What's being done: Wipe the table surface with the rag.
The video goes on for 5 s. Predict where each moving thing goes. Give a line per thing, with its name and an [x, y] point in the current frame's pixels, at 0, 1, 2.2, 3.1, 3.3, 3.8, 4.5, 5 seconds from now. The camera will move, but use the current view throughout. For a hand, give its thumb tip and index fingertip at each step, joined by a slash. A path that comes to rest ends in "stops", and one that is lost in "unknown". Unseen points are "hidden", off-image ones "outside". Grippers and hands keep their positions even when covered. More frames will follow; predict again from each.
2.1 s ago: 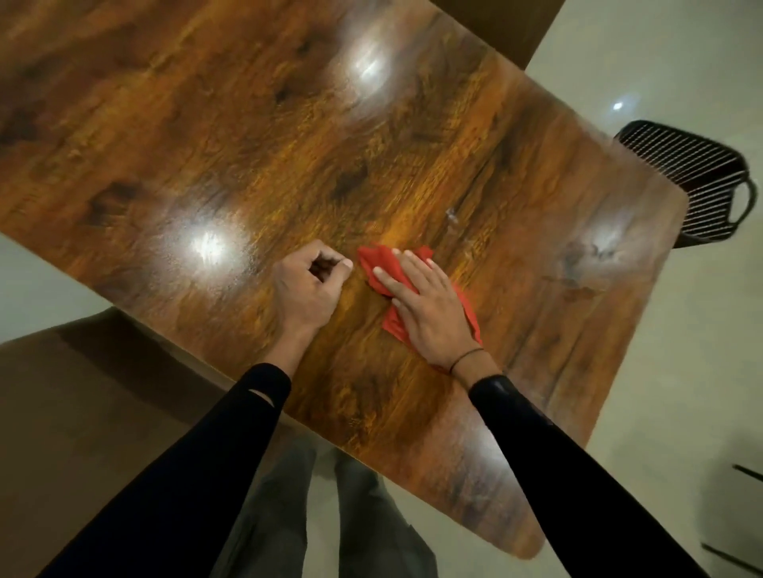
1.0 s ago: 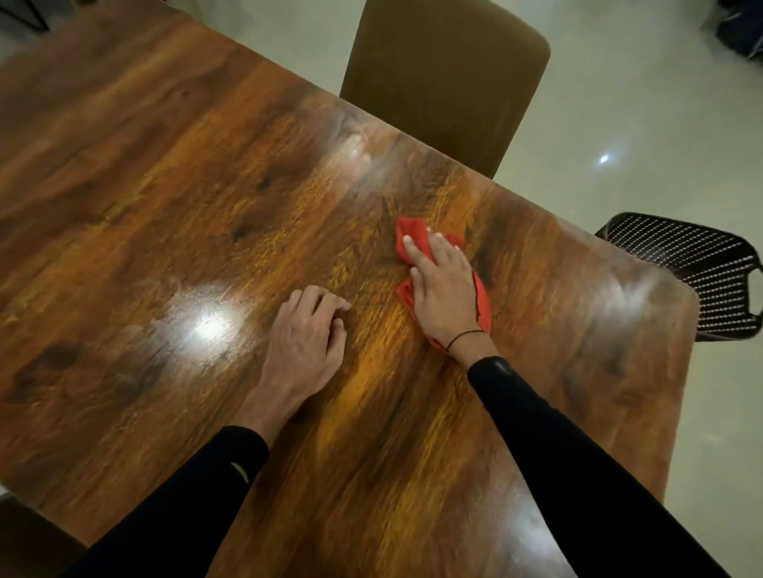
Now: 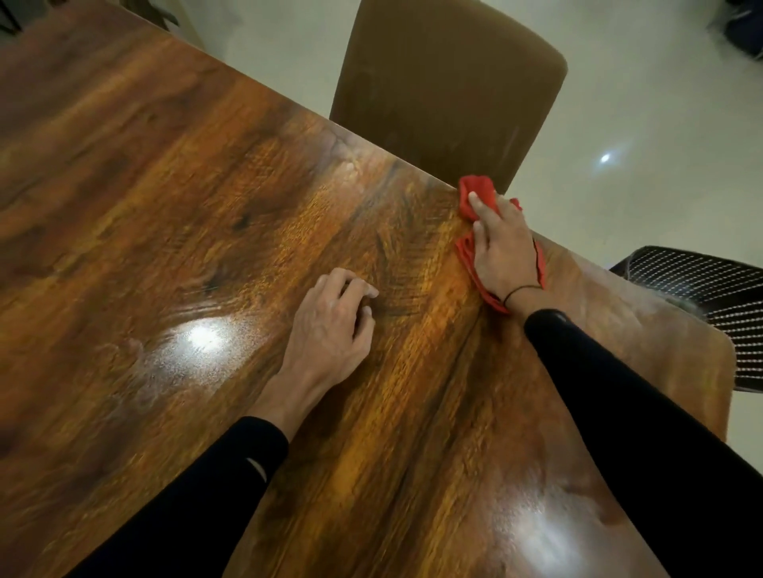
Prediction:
red rag: [496, 241] [396, 190] [321, 414] [342, 525] [344, 502] outside outside outside
left hand: [363, 308]/[369, 295] [333, 287]/[339, 285] [233, 398]/[240, 399] [209, 534]/[214, 533] [219, 551]/[223, 550] outside outside outside
right hand: [475, 219]/[474, 194] [373, 176]/[364, 147] [287, 429]/[259, 379] [308, 521]/[281, 475] [305, 495]/[288, 445] outside outside outside

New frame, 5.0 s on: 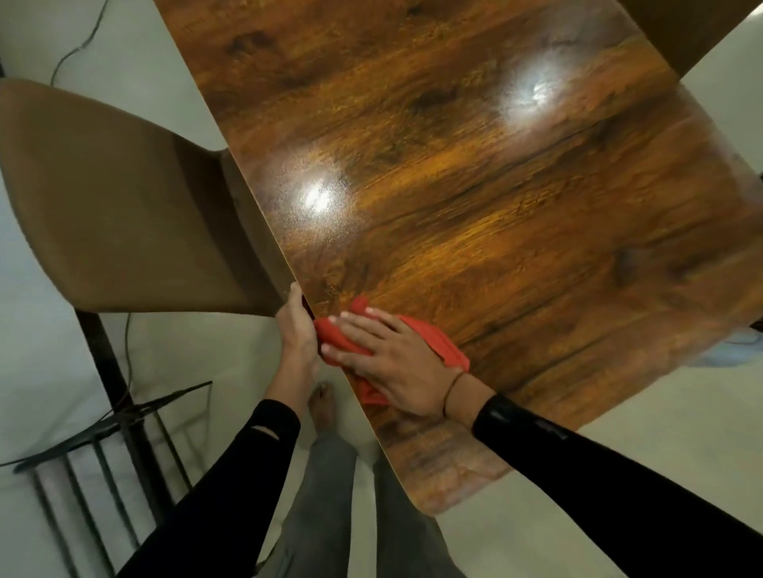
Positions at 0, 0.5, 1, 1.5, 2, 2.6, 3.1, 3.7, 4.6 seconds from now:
red rag: [386, 349] [405, 346] [427, 382] [452, 433] [554, 364] [524, 387] [498, 345] [618, 266] [674, 187]
left hand: [293, 285]/[324, 290] [303, 300]/[336, 301] [322, 345]/[362, 335] [340, 380]/[379, 367] [355, 418]/[394, 395] [346, 379]/[351, 381] [421, 327]/[425, 334] [502, 300]/[507, 308] [606, 208]/[610, 218]
right hand: [357, 368]/[324, 339] [381, 353]/[359, 317] [402, 380]/[385, 344] [433, 449]/[404, 415] [532, 353]/[539, 313] [506, 396]/[471, 370] [472, 350]/[462, 301] [600, 257]/[589, 223] [663, 169]/[665, 136]

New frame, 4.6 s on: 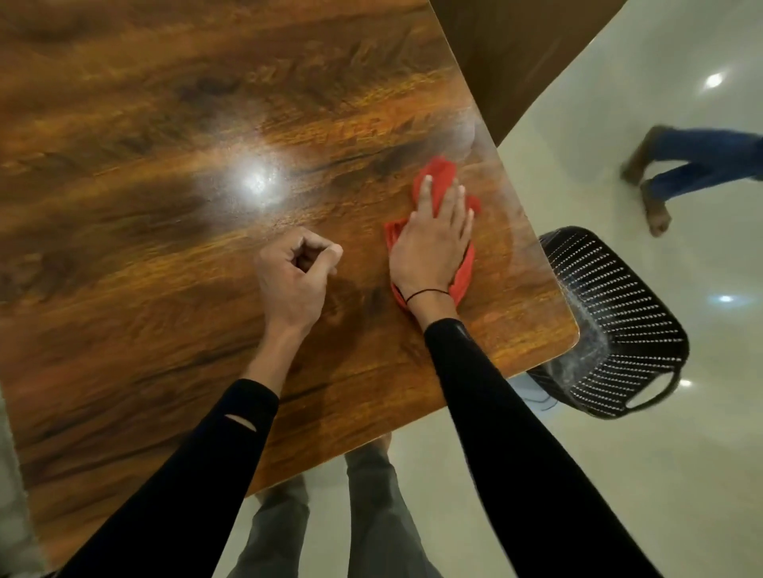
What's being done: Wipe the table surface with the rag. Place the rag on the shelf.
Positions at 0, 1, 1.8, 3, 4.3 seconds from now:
red rag: [433, 232] [473, 140] [538, 306] [453, 401] [168, 508]
left hand: [332, 244]/[334, 255] [409, 189]/[411, 197] [481, 273]/[481, 271] [457, 302]/[459, 305] [127, 468]/[148, 443]
right hand: [413, 211]/[433, 176] [440, 119]/[477, 90] [531, 288]/[559, 259] [422, 389]/[476, 353] [116, 507]/[170, 467]

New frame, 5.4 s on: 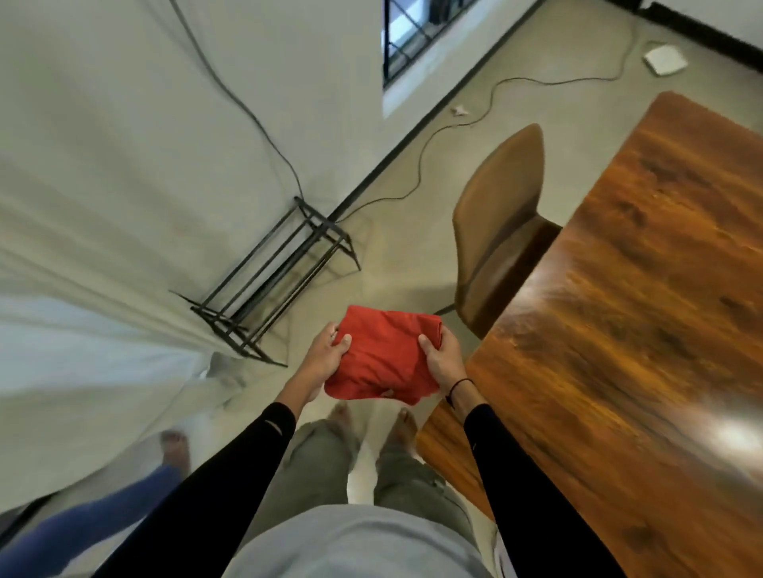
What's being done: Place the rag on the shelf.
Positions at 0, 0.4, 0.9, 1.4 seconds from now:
red rag: [384, 353] [313, 323] [261, 288] [256, 286]
left hand: [350, 335]/[351, 327] [276, 314]/[279, 309] [228, 285]/[232, 281] [239, 302]/[234, 297]
right hand: [421, 336]/[427, 328] [341, 298]/[351, 291] [282, 266]/[289, 263] [269, 265]/[268, 263]

